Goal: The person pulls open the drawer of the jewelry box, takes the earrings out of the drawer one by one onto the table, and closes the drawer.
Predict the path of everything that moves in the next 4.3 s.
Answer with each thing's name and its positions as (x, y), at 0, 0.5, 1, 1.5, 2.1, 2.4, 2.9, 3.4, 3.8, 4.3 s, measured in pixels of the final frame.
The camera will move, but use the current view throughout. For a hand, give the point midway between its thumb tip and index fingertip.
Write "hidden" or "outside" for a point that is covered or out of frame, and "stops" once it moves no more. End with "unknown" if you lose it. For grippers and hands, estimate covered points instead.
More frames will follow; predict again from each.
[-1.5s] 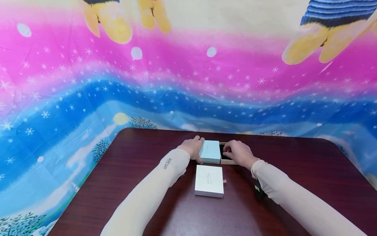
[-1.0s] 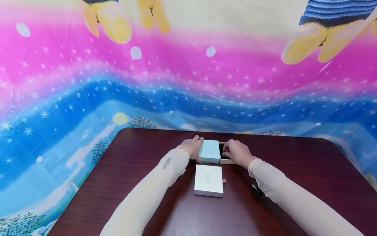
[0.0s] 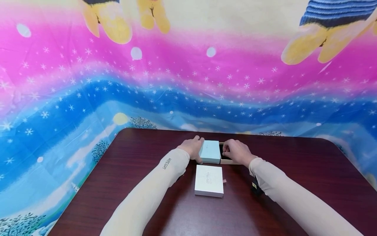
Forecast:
small silver earring: hidden (223, 151) (223, 151) (223, 151) (224, 150) (225, 150) (226, 150) (228, 149) (231, 149) (233, 148)
right hand: (226, 155) (226, 154) (226, 152) (226, 151) (227, 151) (228, 151) (229, 150) (232, 150) (234, 149) (237, 148)

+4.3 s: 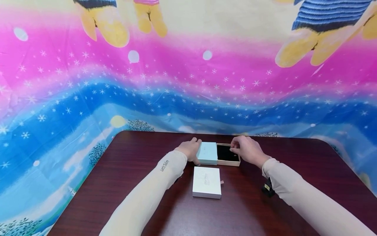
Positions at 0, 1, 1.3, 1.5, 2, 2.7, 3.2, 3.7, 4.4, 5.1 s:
small silver earring: (230, 149) (235, 147) (238, 147) (239, 146) (242, 146) (245, 149) (247, 150) (248, 151) (250, 153) (252, 153)
right hand: (234, 150) (238, 148) (241, 147) (242, 147) (246, 146) (248, 149) (251, 150) (252, 151) (254, 153) (256, 154)

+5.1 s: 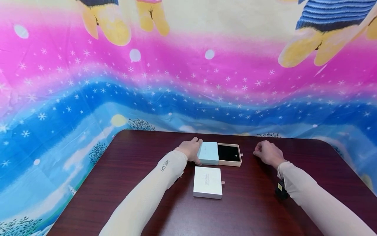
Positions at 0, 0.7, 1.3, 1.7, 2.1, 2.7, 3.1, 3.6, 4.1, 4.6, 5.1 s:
right hand: (257, 154) (259, 155) (261, 155) (260, 155) (263, 152) (262, 149) (259, 148) (257, 147) (252, 148) (249, 149) (247, 151)

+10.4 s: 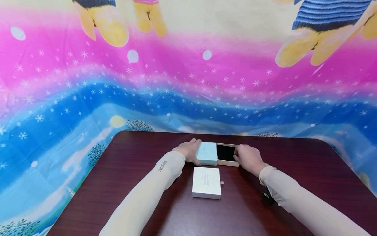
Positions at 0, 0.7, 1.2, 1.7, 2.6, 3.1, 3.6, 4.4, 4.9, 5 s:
right hand: (238, 158) (237, 156) (237, 156) (237, 154) (238, 154) (240, 154) (241, 153) (245, 153) stops

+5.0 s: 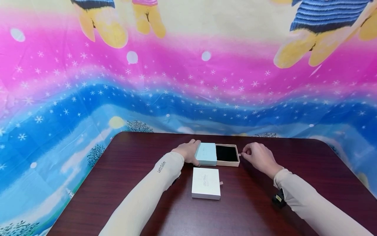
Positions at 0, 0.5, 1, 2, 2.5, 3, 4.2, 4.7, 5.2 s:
small silver earring: (242, 154) (243, 154) (245, 155) (249, 156) (253, 154) stops
right hand: (245, 154) (247, 155) (249, 155) (253, 157) (256, 155) (257, 154) (257, 156) stops

